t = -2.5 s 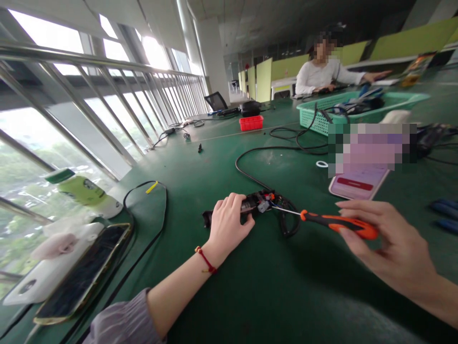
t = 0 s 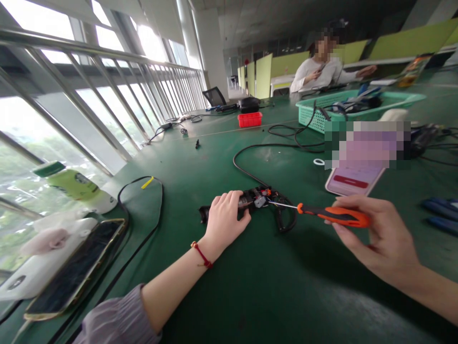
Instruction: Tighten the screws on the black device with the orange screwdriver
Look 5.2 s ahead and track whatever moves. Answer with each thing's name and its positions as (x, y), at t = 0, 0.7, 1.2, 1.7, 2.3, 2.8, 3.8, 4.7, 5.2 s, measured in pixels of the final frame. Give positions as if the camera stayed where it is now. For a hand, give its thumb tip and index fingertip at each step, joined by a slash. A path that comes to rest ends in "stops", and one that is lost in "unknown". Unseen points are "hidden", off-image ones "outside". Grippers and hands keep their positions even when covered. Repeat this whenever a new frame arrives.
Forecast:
orange and black screwdriver: (325, 213) (323, 221) (324, 218) (323, 221) (325, 221) (325, 216) (325, 227) (322, 222) (320, 226)
right hand: (334, 226)/(336, 204) (328, 228)/(320, 211) (329, 228)/(325, 208) (329, 235)/(327, 218) (327, 226)/(324, 211) (329, 226)/(325, 213) (333, 233)/(321, 226) (337, 232)/(333, 217) (332, 239)/(332, 221)

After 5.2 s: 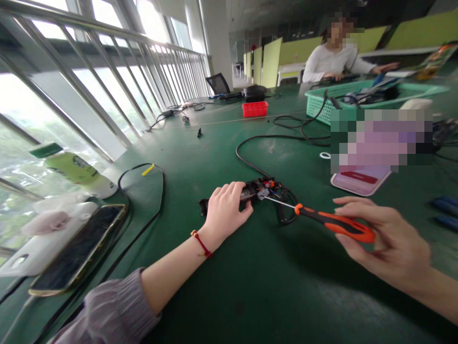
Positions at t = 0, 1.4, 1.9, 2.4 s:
right hand: (336, 232)/(338, 214) (332, 238)/(322, 220) (334, 234)/(331, 214) (329, 228)/(330, 210)

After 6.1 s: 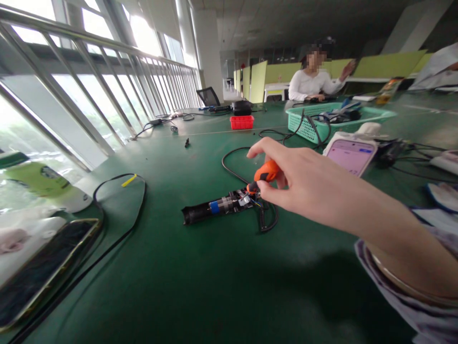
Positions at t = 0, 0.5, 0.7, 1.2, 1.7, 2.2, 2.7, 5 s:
orange and black screwdriver: (262, 178) (264, 174) (264, 175) (283, 219) (292, 221) (298, 226) (298, 232) (290, 207)
right hand: (263, 185)/(251, 162) (263, 179)/(256, 162) (258, 170)/(269, 180) (278, 216)/(284, 221) (297, 227)/(291, 220) (299, 231)/(295, 222) (296, 237)/(297, 226) (296, 208)/(289, 200)

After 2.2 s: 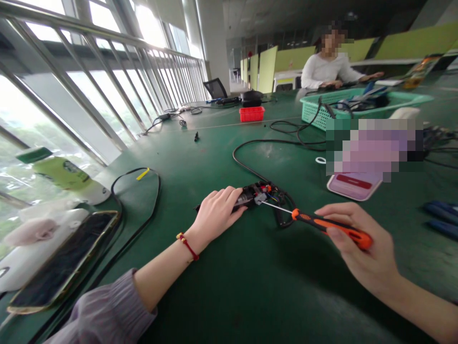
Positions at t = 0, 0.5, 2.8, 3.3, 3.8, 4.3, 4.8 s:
orange and black screwdriver: (322, 224) (322, 229) (313, 203) (297, 172) (292, 170) (290, 175) (291, 175)
right hand: (323, 228)/(318, 219) (319, 235)/(322, 223) (320, 204)/(312, 195) (297, 169)/(295, 162) (290, 166)/(289, 165) (287, 172)/(287, 169) (288, 168)/(290, 170)

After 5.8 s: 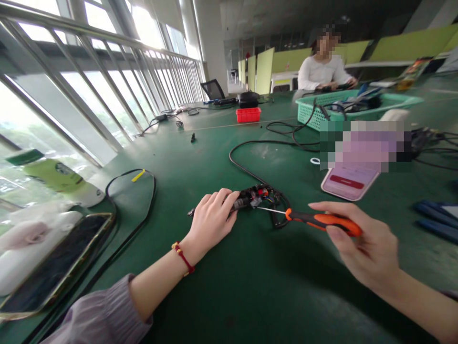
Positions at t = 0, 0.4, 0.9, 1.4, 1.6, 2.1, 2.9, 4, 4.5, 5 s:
orange and black screwdriver: (315, 220) (311, 223) (311, 232) (311, 227) (309, 233) (311, 226) (310, 225) (306, 206) (305, 210) (305, 213)
right hand: (325, 223)/(314, 211) (319, 233)/(319, 216) (316, 234)/(313, 221) (318, 235)/(317, 217) (315, 241)/(313, 227) (316, 235)/(314, 217) (315, 238)/(318, 218) (316, 221)/(319, 199) (313, 220)/(313, 203) (312, 225)/(314, 205)

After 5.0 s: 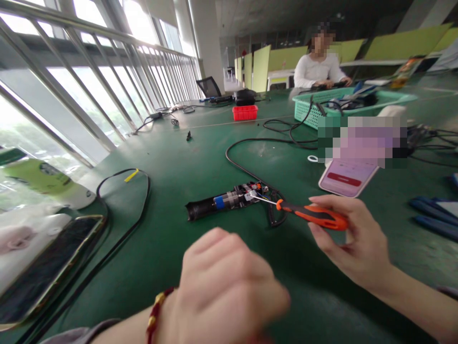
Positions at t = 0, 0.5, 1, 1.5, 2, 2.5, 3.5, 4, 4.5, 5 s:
orange and black screwdriver: (303, 212) (301, 218) (316, 243) (317, 240) (314, 233) (316, 246) (315, 235) (316, 244) (315, 230) (315, 234)
left hand: (248, 277)/(254, 262) (233, 207)/(228, 195) (234, 211)/(230, 202) (233, 212)/(230, 202) (233, 212)/(232, 202) (234, 212)/(232, 201) (233, 212)/(233, 199) stops
right hand: (310, 224)/(312, 204) (310, 234)/(313, 213) (316, 249)/(316, 236) (318, 247)/(317, 228) (319, 245)/(319, 227) (315, 249)/(311, 236) (316, 245)/(315, 228) (312, 247)/(311, 229) (317, 241)/(320, 220) (314, 245)/(315, 229)

